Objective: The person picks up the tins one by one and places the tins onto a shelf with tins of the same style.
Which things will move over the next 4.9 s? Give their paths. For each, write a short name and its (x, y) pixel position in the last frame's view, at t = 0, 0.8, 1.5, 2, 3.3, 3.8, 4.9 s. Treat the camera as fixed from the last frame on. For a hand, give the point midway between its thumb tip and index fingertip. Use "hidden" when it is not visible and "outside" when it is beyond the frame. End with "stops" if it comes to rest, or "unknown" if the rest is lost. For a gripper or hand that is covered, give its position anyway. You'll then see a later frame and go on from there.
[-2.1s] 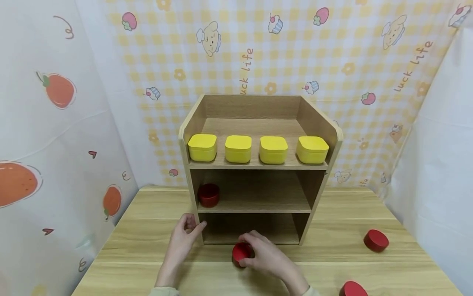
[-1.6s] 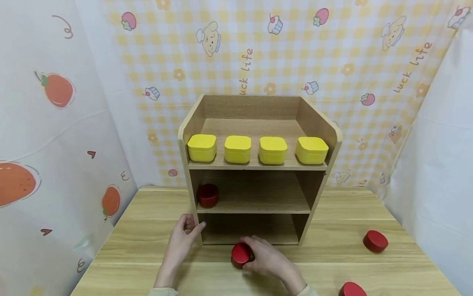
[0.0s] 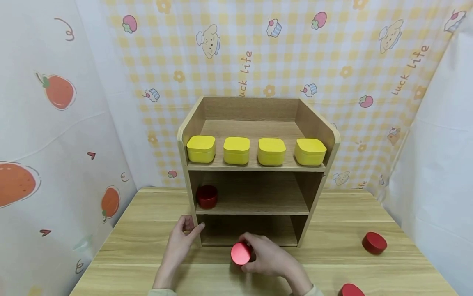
round red tin: (241, 254) (243, 249) (240, 245) (239, 228) (235, 200) stops
right hand: (238, 259) (238, 254) (236, 250) (235, 232) (230, 200) (230, 198) (242, 207)

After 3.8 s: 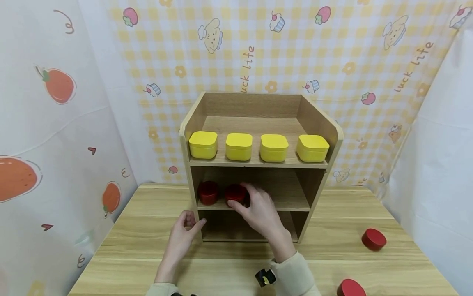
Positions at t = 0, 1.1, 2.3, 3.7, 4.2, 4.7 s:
round red tin: (351, 290) (351, 290) (351, 290) (351, 290) (352, 287) (348, 274)
right hand: (232, 194) (244, 204) (307, 265) (343, 292) (345, 289) (340, 276)

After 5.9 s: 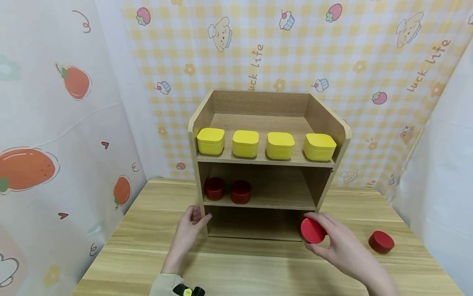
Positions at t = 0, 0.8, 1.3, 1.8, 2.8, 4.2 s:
round red tin: (313, 230) (280, 204) (273, 197) (271, 193) stops
right hand: (304, 232) (272, 204) (266, 196) (263, 192) (263, 191) (350, 208)

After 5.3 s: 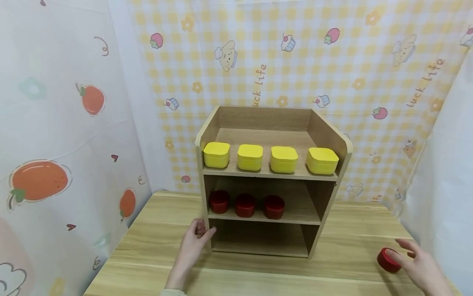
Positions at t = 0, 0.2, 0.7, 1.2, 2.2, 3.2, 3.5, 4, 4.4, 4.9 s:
round red tin: (389, 260) (389, 260) (388, 258) (388, 259) (396, 253) (394, 234) (380, 227) (360, 221) (353, 221) (343, 222)
right hand: (392, 245) (393, 246) (385, 254) (386, 257) (393, 249) (390, 231) (374, 227) (353, 221) (345, 222) (335, 225)

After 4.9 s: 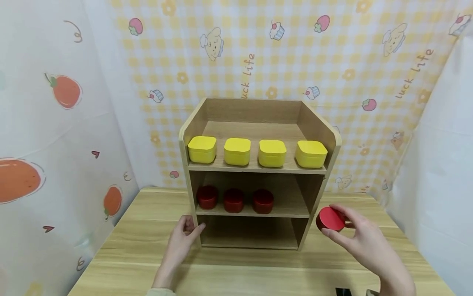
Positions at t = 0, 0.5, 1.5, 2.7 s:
round red tin: (330, 220) (313, 219) (297, 212) hidden
right hand: (324, 220) (307, 221) (290, 212) unknown

